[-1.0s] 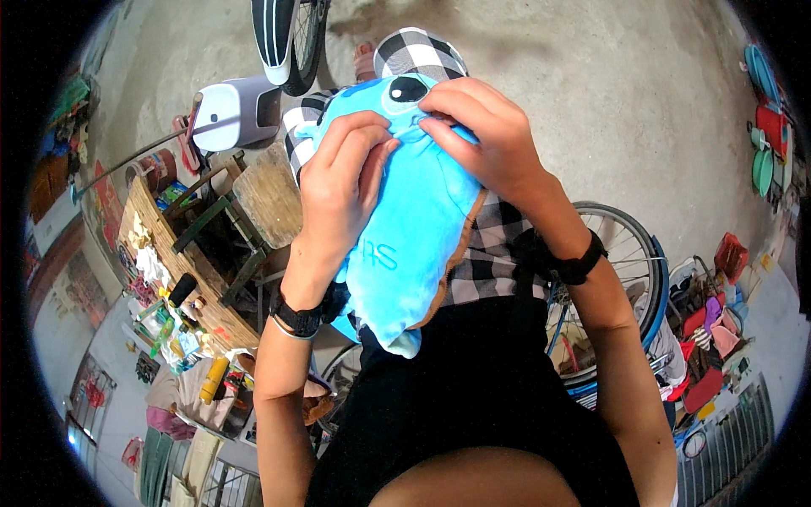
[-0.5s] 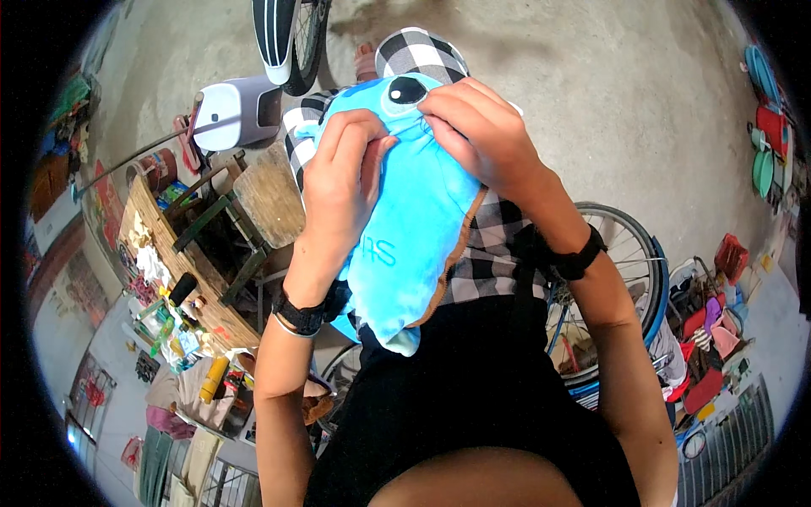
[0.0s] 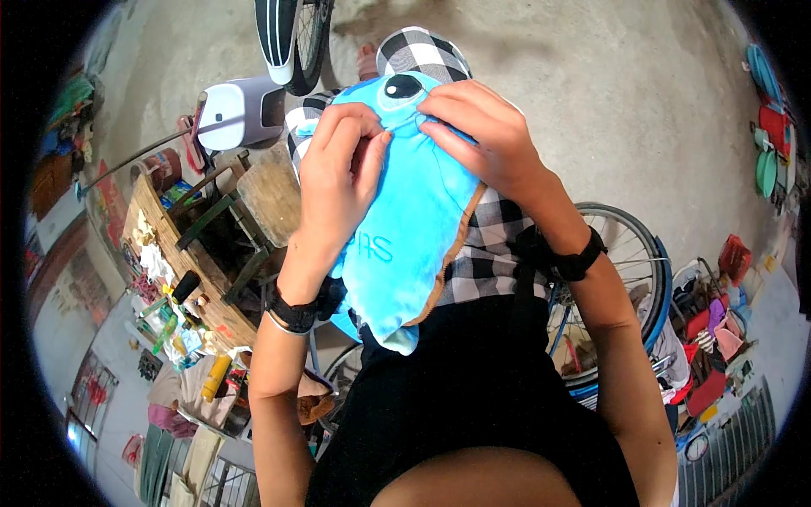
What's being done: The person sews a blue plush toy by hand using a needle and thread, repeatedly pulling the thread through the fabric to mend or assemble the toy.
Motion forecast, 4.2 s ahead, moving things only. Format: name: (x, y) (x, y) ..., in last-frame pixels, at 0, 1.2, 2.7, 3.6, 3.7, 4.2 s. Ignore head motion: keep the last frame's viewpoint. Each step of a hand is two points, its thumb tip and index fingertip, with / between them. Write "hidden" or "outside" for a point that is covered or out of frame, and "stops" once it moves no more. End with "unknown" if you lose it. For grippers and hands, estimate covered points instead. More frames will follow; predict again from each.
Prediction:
blue plush toy: (405, 210) (381, 212) (405, 217) stops
sewing needle with thread: (388, 129) (238, 163) (396, 124) (386, 120) (386, 122) (386, 130)
left hand: (385, 135)/(375, 131) (209, 184)/(202, 163) (395, 159)/(388, 137) (372, 132)/(379, 120) (368, 138)/(378, 126) (385, 149)/(384, 138)

